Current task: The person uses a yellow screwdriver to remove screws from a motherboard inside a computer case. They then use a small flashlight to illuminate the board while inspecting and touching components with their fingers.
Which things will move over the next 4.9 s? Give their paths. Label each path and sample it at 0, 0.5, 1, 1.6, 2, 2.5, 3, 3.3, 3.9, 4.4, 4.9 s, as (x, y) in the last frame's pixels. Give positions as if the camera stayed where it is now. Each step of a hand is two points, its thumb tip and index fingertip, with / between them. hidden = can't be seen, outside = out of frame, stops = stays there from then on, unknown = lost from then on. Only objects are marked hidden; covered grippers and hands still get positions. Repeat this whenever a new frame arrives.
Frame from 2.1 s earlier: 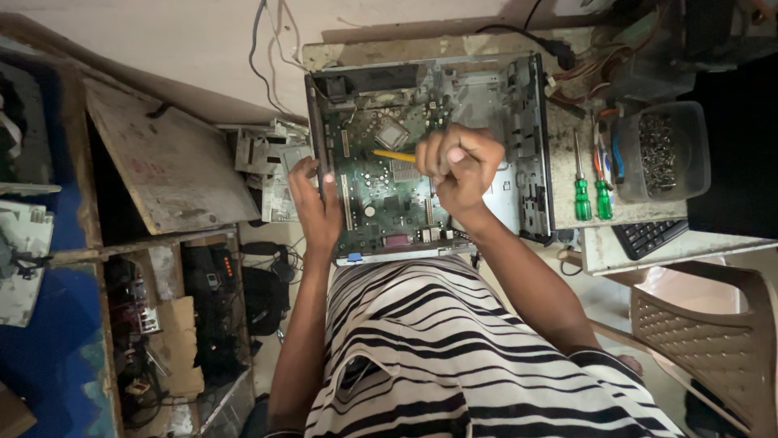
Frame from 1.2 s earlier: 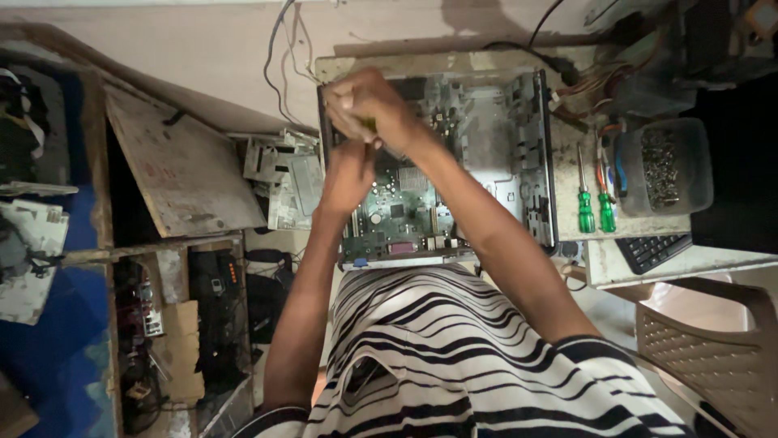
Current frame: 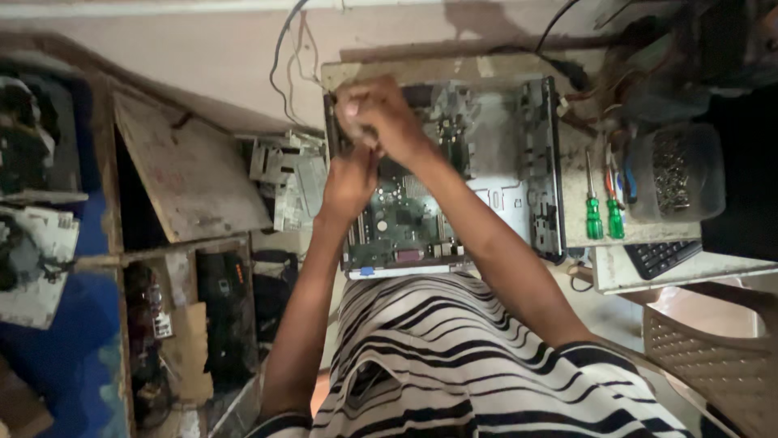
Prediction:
yellow screwdriver: (368, 136) (367, 142) (368, 116) (367, 138) (366, 131) (367, 135) (368, 139) (357, 125) (361, 132) (366, 155) (362, 164)
left hand: (375, 155)/(371, 148) (379, 180)/(375, 172) (376, 163)/(377, 149) (372, 156)/(373, 152) (377, 173)/(376, 164) (377, 169)/(376, 159) (376, 156)/(372, 154) (373, 164)/(370, 155) (376, 167)/(370, 158) (377, 164)/(374, 164) (378, 170)/(374, 172)
right hand: (346, 101)/(358, 126) (352, 125)/(355, 140) (355, 111)/(354, 124) (342, 117)/(357, 134) (349, 114)/(353, 137) (342, 107)/(341, 126) (349, 128)/(366, 141) (334, 122)/(333, 131) (334, 132)/(337, 142) (352, 142)/(363, 159) (348, 153)/(367, 166)

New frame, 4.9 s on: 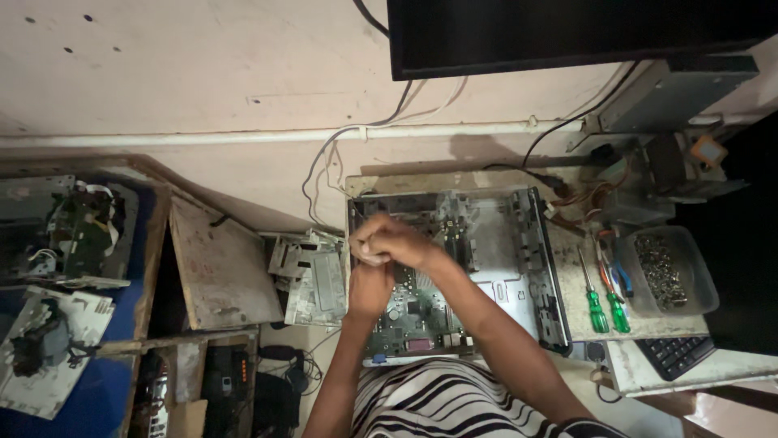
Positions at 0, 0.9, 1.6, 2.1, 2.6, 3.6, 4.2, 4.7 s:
yellow screwdriver: (377, 255) (376, 232) (383, 242) (380, 243) (379, 244) (378, 246) (379, 242) (379, 223)
left hand: (390, 262)/(387, 264) (392, 254)/(385, 242) (390, 251)/(385, 245) (390, 256)/(384, 254) (392, 267)/(388, 260) (391, 255)/(385, 261) (388, 253)/(381, 255) (393, 262)/(385, 265)
right hand: (366, 245)/(382, 255) (364, 211)/(365, 222) (364, 221)/(368, 230) (370, 223)/(376, 235) (369, 224)/(371, 235) (363, 233)/(372, 246) (359, 224)/(373, 236) (368, 217)/(369, 226)

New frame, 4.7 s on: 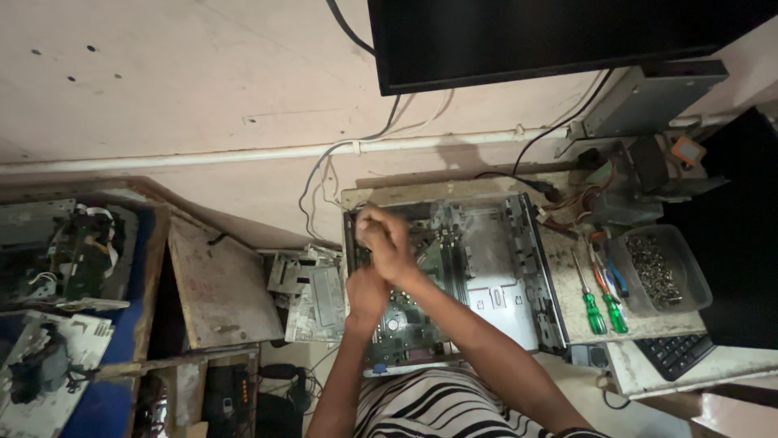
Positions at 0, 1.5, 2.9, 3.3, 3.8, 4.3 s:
yellow screwdriver: (376, 234) (368, 257) (378, 252) stops
right hand: (364, 227)/(365, 236) (354, 242)/(363, 255) (357, 216)/(374, 239) (369, 218)/(364, 232) (362, 220)/(366, 237) (361, 227)/(375, 248)

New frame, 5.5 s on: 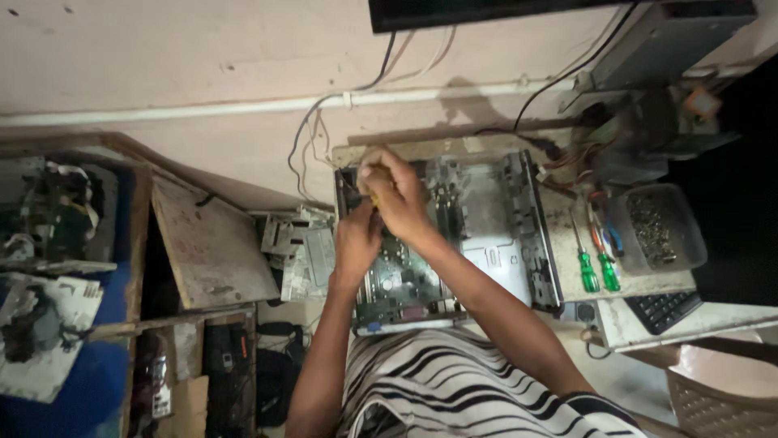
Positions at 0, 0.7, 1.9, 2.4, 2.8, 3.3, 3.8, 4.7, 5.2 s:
yellow screwdriver: (376, 198) (384, 186) (381, 204) (382, 190) (374, 200) (383, 195) (378, 207) (388, 208) (393, 197)
right hand: (367, 173)/(366, 180) (368, 175)/(370, 188) (363, 191)/(376, 202) (358, 185)/(363, 188) (347, 197)/(368, 207) (359, 198)/(363, 189) (356, 191)/(362, 197) (374, 181)/(369, 187) (371, 184)/(373, 180)

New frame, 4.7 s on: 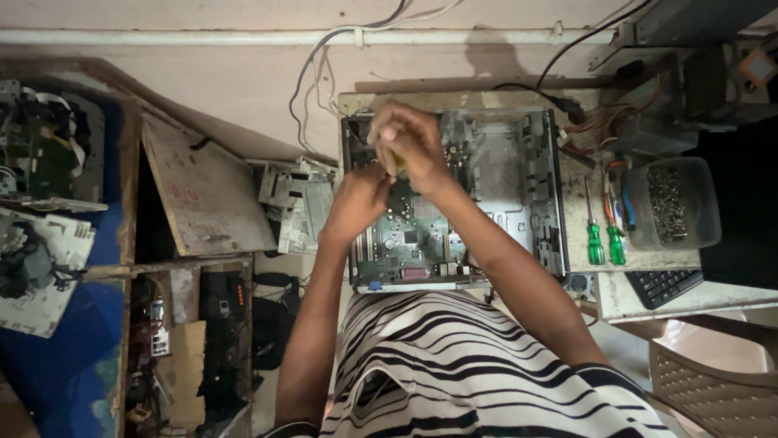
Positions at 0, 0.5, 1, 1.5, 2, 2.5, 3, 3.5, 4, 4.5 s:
yellow screwdriver: (396, 164) (404, 152) (405, 149) (397, 154) (370, 167) (324, 179) (316, 202) (339, 219) (347, 216) (352, 214)
left hand: (389, 180)/(391, 174) (396, 177)/(389, 163) (397, 176)/(389, 162) (396, 173)/(387, 162) (381, 177)/(371, 167) (346, 182)/(332, 186) (339, 202)/(333, 198) (357, 215)/(341, 210) (350, 212)/(346, 207) (347, 219)/(321, 205)
right hand: (384, 132)/(378, 139) (383, 135)/(384, 131) (385, 133)/(385, 128) (407, 124)/(392, 117) (405, 194)/(397, 177) (405, 192)/(400, 183) (414, 173)/(410, 165) (428, 172)/(430, 166) stops

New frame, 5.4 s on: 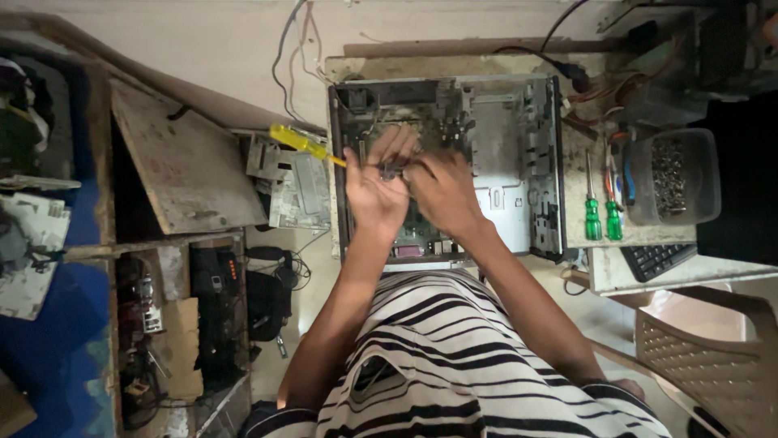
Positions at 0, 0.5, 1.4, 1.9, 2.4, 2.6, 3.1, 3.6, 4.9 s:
yellow screwdriver: (342, 162) (352, 150) (352, 153) stops
metal CPU socket bracket: (395, 168) (411, 157) (408, 154) (401, 195) (406, 211) (415, 222) (440, 234) (527, 214) hidden
small screws: hidden (385, 180) (524, 190) (599, 195) (581, 181) hidden hidden hidden hidden
left hand: (345, 149)/(393, 127) (361, 145)/(394, 138) (364, 158)/(418, 147) (388, 192)/(399, 176) (397, 207)/(401, 200) (411, 213)/(410, 210) (424, 215)/(423, 214) (421, 206)/(428, 202) (397, 206)/(402, 203)
right hand: (413, 183)/(412, 176) (421, 174)/(427, 158) (409, 202)/(407, 192) (593, 172)/(594, 166) (574, 165)/(578, 153) (592, 186)/(593, 179) (460, 257)/(461, 239) (515, 221)/(521, 209) unknown

